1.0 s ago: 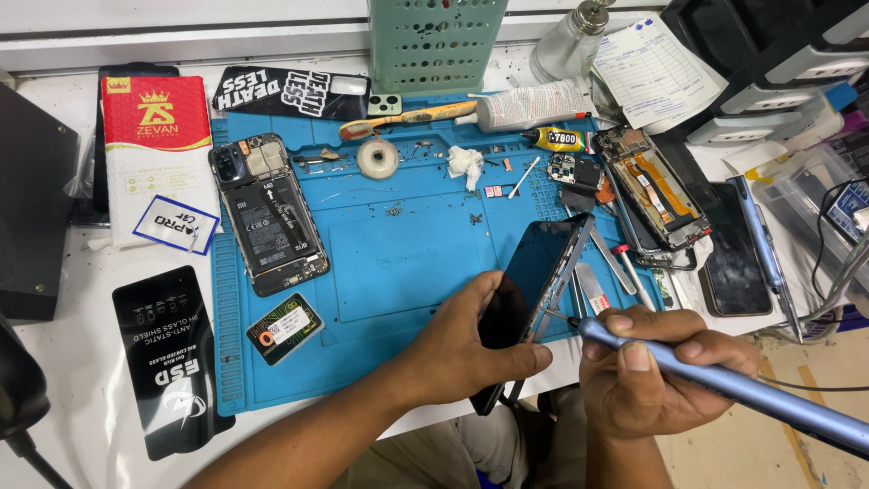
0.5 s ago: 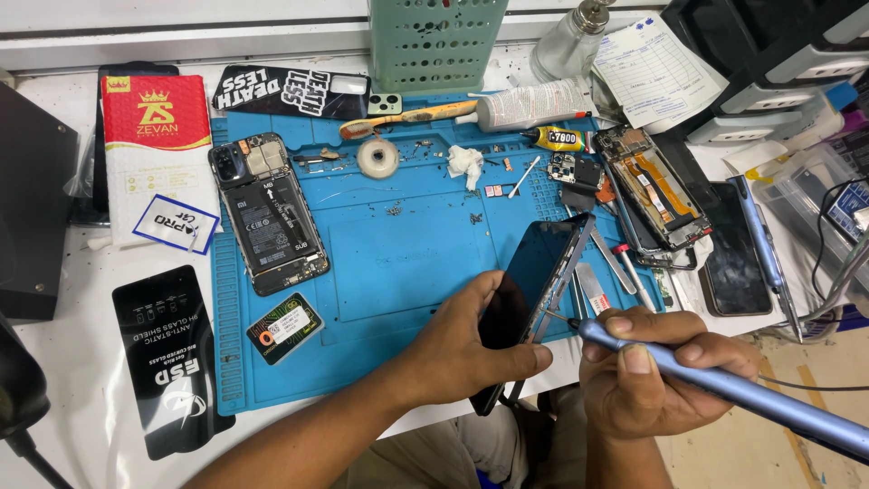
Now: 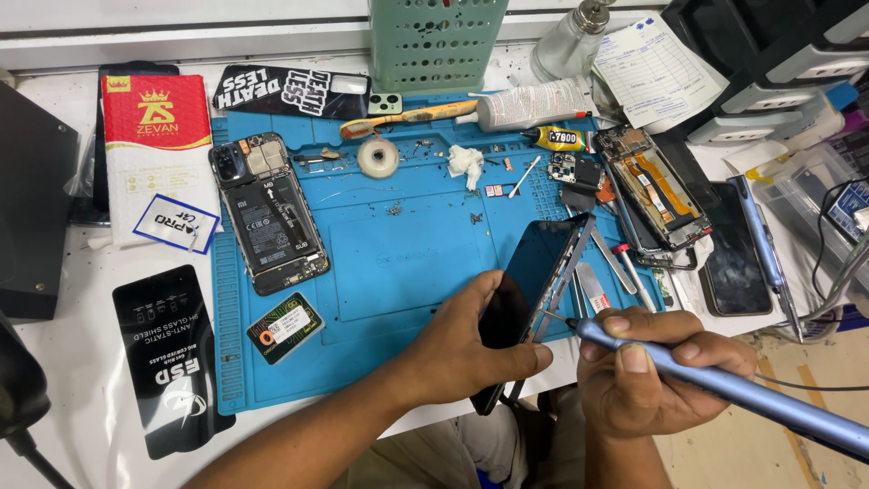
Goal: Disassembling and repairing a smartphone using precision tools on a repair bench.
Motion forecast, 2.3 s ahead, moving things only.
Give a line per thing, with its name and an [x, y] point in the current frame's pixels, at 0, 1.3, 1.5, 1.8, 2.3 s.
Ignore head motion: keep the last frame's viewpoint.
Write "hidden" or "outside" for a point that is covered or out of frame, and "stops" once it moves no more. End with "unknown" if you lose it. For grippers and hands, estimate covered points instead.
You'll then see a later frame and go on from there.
blue pen-style rotary tool: [720, 382] [708, 378] [702, 382] [713, 378] [710, 376]

